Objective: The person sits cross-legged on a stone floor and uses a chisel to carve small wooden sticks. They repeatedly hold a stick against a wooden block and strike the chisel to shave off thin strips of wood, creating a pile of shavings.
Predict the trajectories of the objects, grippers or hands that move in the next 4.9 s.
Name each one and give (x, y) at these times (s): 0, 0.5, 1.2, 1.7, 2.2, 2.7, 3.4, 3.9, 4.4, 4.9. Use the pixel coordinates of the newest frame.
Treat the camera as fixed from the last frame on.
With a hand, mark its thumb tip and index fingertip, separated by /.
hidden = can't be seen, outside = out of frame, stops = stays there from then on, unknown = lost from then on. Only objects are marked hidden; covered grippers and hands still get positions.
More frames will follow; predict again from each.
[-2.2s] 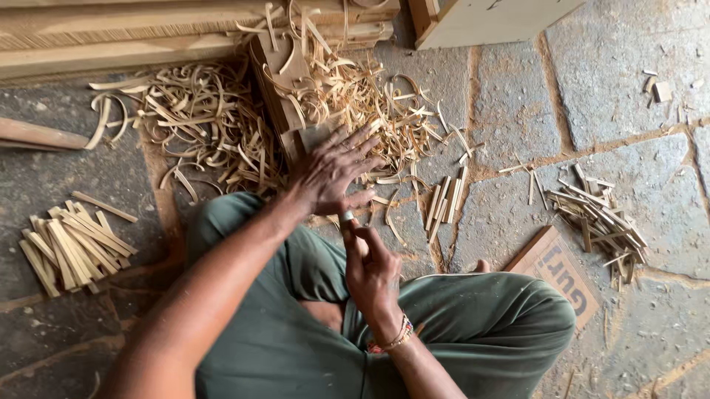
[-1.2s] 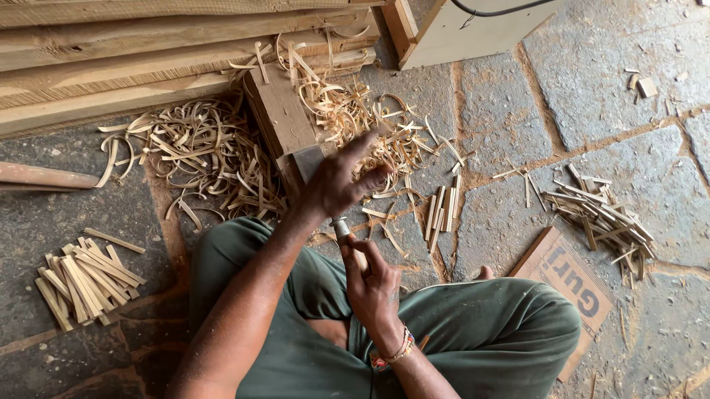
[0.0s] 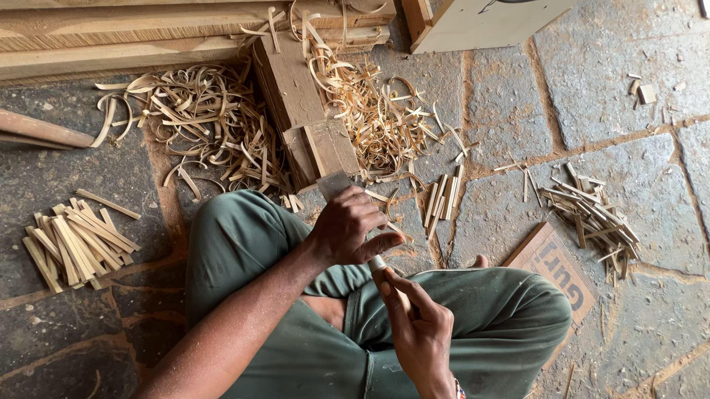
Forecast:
wide chisel with wooden handle: (373, 258) (369, 271) (347, 205) (370, 219) (369, 266) (367, 270) (341, 208) (359, 202) stops
small flat wooden stick: (314, 152) (314, 152) (314, 152) (314, 152) (314, 152) (314, 152) (305, 143) (299, 137) stops
left hand: (401, 245)/(379, 230) (397, 260)/(396, 211) (374, 173)/(368, 130) (317, 142)/(311, 139) (396, 253)/(367, 242) (374, 248)/(392, 214) (364, 167)/(367, 138) (301, 143)/(291, 145) (293, 151)/(285, 150) (296, 142)/(289, 144)
right hand: (389, 290)/(389, 270) (378, 295)/(378, 295) (357, 231)/(357, 227) (383, 253)/(382, 242) (384, 289)/(382, 274) (378, 290)/(377, 291) (353, 229)/(352, 226) (368, 230)/(368, 224) (361, 230)/(360, 227) (361, 232)/(360, 228)

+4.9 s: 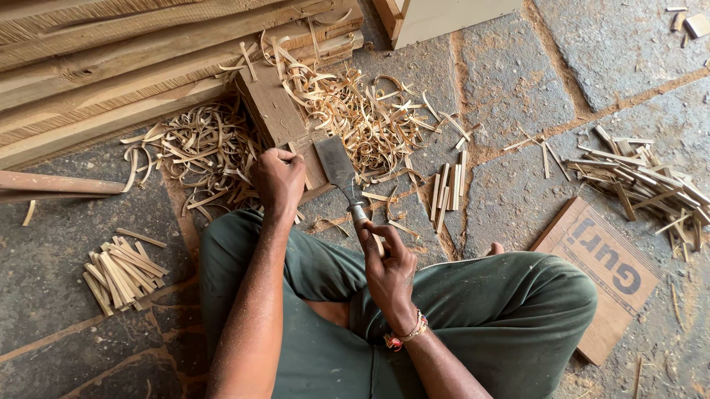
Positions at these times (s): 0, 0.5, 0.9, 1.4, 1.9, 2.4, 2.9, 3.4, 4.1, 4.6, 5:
wide chisel with wooden handle: (356, 207) (370, 246) (365, 268) (366, 276) (349, 224) (361, 206) (367, 247) (366, 275) (363, 274) (343, 222) (371, 205)
left hand: (298, 157)/(293, 160) (378, 225)/(370, 209) (386, 240)/(364, 243) (394, 242)/(390, 208) (372, 191)/(375, 156) (361, 172)/(358, 151) (359, 218)/(356, 197) (388, 257)/(365, 252) (374, 242)/(385, 199) (369, 183)/(366, 139) (282, 162)/(281, 162)
right hand: (366, 233)/(366, 230) (390, 276)/(388, 261) (383, 297)/(381, 280) (380, 303)/(379, 300) (365, 251)/(364, 254) (374, 230)/(371, 221) (391, 282)/(389, 267) (382, 301)/(379, 287) (374, 290)/(373, 292) (355, 244)/(357, 245) (385, 231)/(383, 225)

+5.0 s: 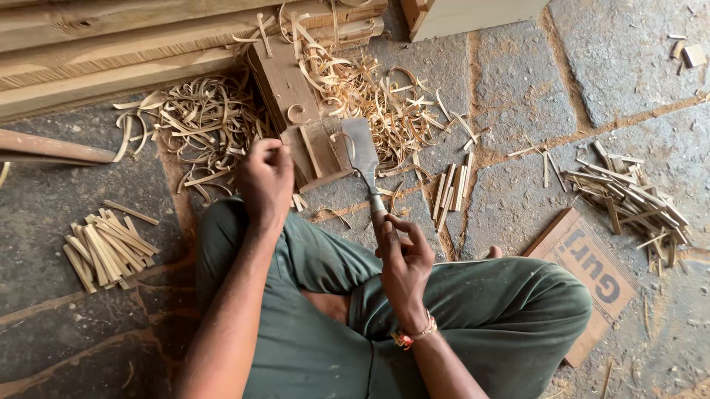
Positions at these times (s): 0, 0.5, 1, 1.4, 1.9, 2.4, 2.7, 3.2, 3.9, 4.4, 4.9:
wide chisel with wooden handle: (375, 198) (398, 181) (402, 189) (393, 227) (370, 267) (372, 272) (367, 276) (354, 220) (340, 199) (354, 196) (360, 184)
small flat wooden stick: (311, 152) (305, 140) (302, 137) (312, 148) (312, 148) (312, 148) (312, 148) (312, 148) (312, 148) (312, 148) (307, 132)
thin curled wood shaving: hidden hidden hidden hidden hidden hidden hidden (319, 129) (286, 107) (163, 58) hidden
left hand: (287, 145)/(286, 145) (307, 150)/(300, 150) (310, 148)/(299, 149) (364, 188)/(359, 173) (393, 246)/(361, 240) (396, 259)/(377, 238) (395, 255)/(396, 205) (389, 197)/(389, 151) (292, 119)/(284, 122) (239, 98)/(212, 92) (296, 145)/(290, 143)
right hand: (388, 226)/(385, 220) (402, 216)/(404, 211) (411, 218)/(414, 212) (413, 261)/(414, 250) (391, 299)/(389, 285) (389, 297)/(386, 293) (380, 296)/(379, 299) (372, 246)/(373, 252) (355, 223)/(356, 223) (367, 225)/(367, 220) (372, 212)/(372, 210)

